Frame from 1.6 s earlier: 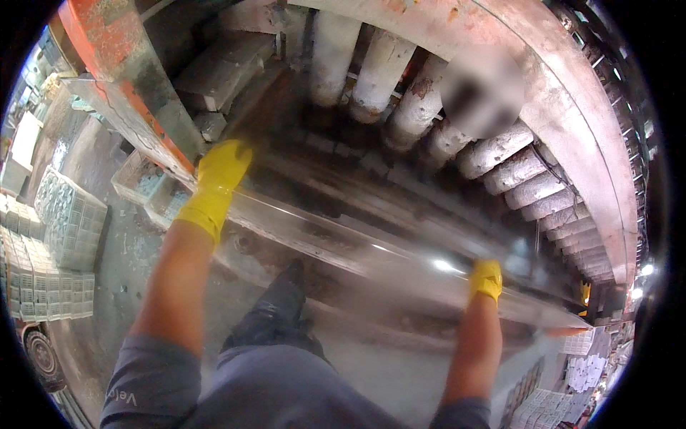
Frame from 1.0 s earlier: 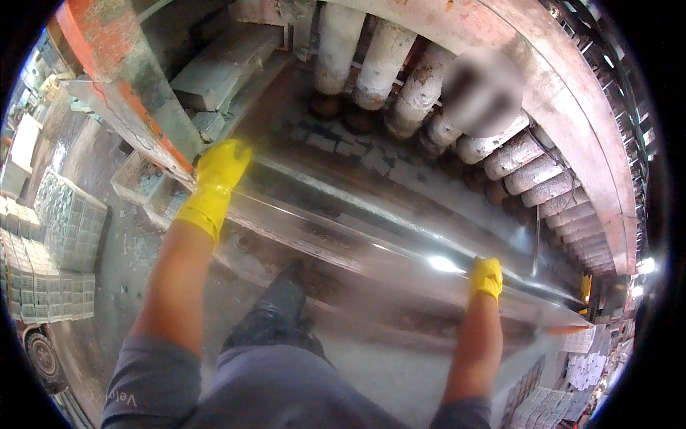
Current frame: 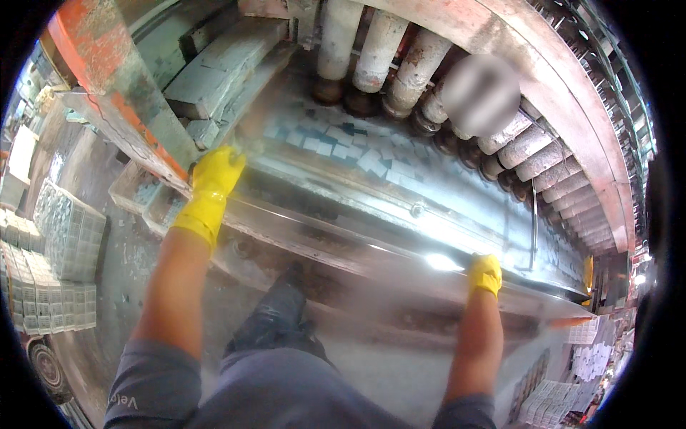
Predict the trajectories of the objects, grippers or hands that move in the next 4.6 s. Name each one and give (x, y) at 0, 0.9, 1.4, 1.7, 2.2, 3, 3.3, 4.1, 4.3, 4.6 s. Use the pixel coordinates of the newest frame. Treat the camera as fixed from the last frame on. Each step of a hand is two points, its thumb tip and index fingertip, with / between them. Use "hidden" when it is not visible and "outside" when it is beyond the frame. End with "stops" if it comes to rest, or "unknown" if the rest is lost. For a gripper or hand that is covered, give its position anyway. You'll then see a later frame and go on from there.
left hand: (242, 156)/(233, 151) (246, 151)/(235, 144) (255, 134)/(245, 128) (257, 130)/(247, 125) (264, 117)/(252, 112) (276, 100)/(264, 97) (273, 102)/(261, 101) (260, 125)/(249, 121) (257, 129)/(247, 125) (255, 134)/(245, 130)
right hand: (475, 254)/(482, 261) (474, 247)/(483, 254) (476, 232)/(484, 240) (478, 227)/(486, 235) (478, 219)/(481, 218) (484, 202)/(482, 198) (483, 207)/(482, 202) (478, 225)/(485, 231) (480, 225)/(487, 234) (479, 231)/(485, 241)

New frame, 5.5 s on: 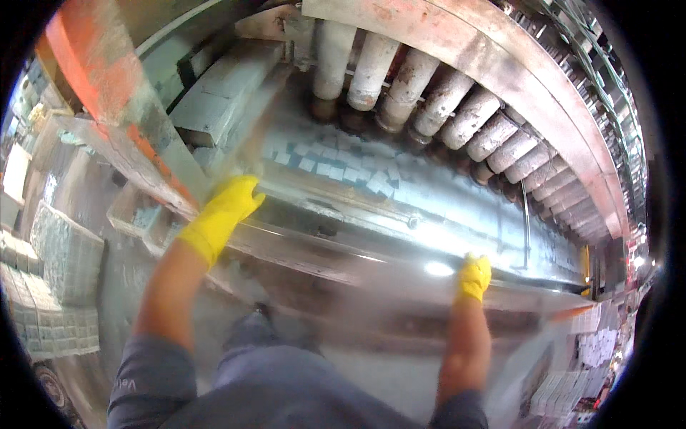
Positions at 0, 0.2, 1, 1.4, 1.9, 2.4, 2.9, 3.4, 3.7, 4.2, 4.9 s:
left hand: (261, 196)/(256, 181) (271, 195)/(270, 177) (300, 185)/(297, 162) (307, 168)/(302, 149) (285, 144)/(281, 132) (283, 146)/(285, 129) (292, 136)/(285, 127) (274, 141)/(260, 140) (265, 142)/(248, 141) (256, 148)/(243, 148) (254, 165)/(239, 164)
right hand: (468, 251)/(480, 255) (443, 248)/(457, 252) (449, 237)/(462, 243) (450, 224)/(464, 230) (449, 214)/(462, 220) (449, 198)/(462, 205) (447, 178)/(458, 186) (437, 188)/(451, 188) (453, 198)/(462, 205) (478, 231)/(482, 235) (477, 244)/(485, 248)

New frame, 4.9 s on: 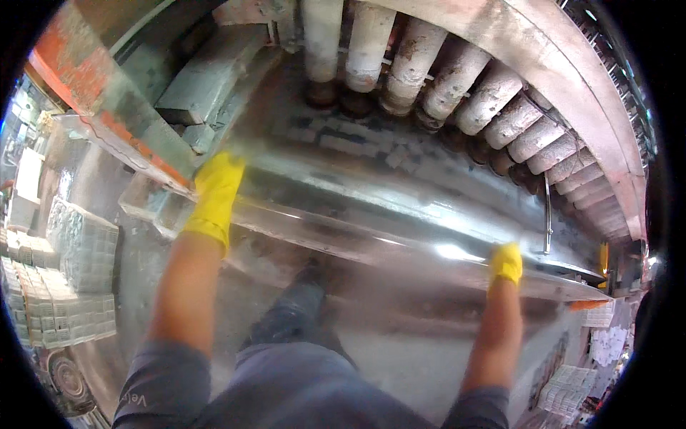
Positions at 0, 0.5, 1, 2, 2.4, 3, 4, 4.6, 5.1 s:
left hand: (242, 158)/(228, 157) (231, 174)/(218, 172) (230, 183)/(217, 181) (240, 153)/(225, 156) (243, 148)/(230, 146) (249, 133)/(237, 135) (262, 111)/(249, 116) (250, 134)/(236, 134) (245, 144)/(232, 144)
right hand: (494, 245)/(503, 249) (488, 260)/(497, 261) (491, 268)/(496, 272) (496, 240)/(505, 248) (495, 235)/(505, 241) (497, 226)/(505, 226) (501, 203)/(505, 203) (495, 226)/(502, 226) (497, 229)/(506, 235)

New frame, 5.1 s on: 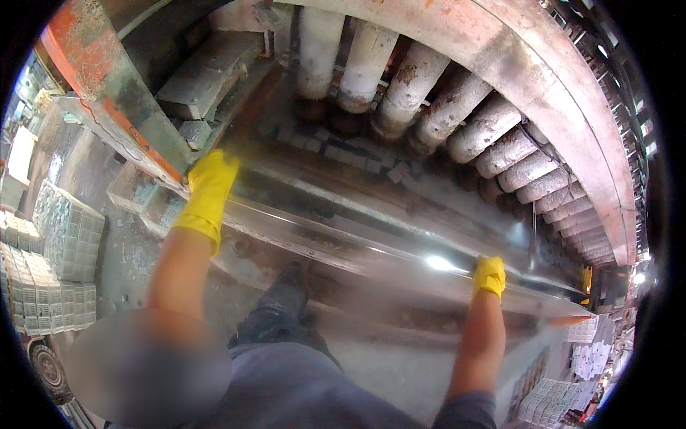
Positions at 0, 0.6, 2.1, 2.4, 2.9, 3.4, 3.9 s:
left hand: (234, 158)/(221, 157) (227, 175)/(212, 175) (215, 186)/(204, 185) (230, 175)/(218, 171) (282, 174)/(279, 154) (300, 159)/(299, 136) (289, 139)/(283, 119)
right hand: (479, 256)/(488, 262) (476, 273)/(485, 279) (469, 287)/(480, 288) (470, 269)/(484, 270) (441, 249)/(457, 254) (443, 229)/(458, 236) (448, 214)/(463, 223)

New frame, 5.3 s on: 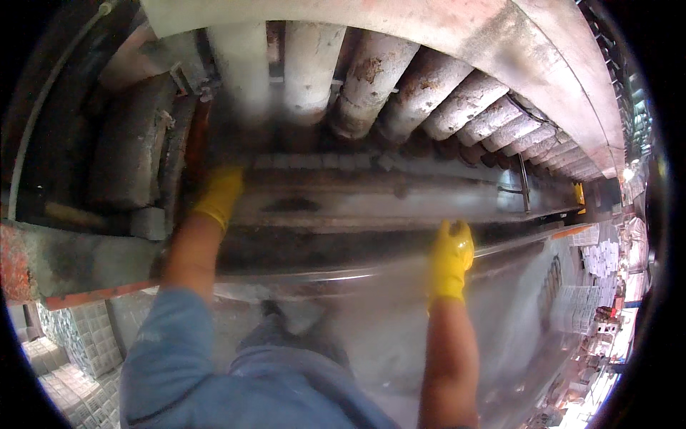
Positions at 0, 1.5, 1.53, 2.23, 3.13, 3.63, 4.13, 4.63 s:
left hand: (237, 184)/(231, 170) (251, 200)/(245, 175) (252, 201)/(247, 176) (259, 308)/(255, 282) (199, 240)/(188, 236) (199, 229)/(189, 229) (202, 204)/(188, 204) (201, 185)/(188, 186)
right hand: (446, 221)/(459, 221) (443, 268)/(458, 267) (443, 268)/(459, 267) (467, 261)/(481, 259) (488, 235)/(496, 236) (489, 233)/(497, 232) (486, 214)/(494, 210) (489, 203)/(486, 196)

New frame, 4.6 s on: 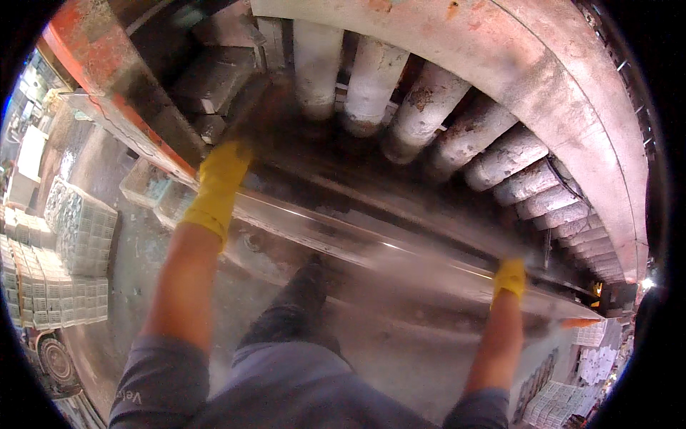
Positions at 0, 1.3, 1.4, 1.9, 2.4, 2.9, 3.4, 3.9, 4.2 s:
left hand: (247, 151)/(236, 148) (228, 185)/(218, 182) (226, 188)/(216, 184) (219, 202)/(210, 197) (213, 218)/(204, 213) (210, 227)/(202, 223) (211, 220)/(202, 216) (223, 197)/(213, 192) (226, 191)/(217, 185)
right hand: (503, 267)/(503, 259) (491, 291)/(500, 295) (490, 291)/(499, 296) (488, 304)/(495, 310) (476, 323)/(485, 321) (478, 330)/(486, 332) (483, 322)/(486, 323) (491, 300)/(497, 305) (493, 293)/(499, 299)

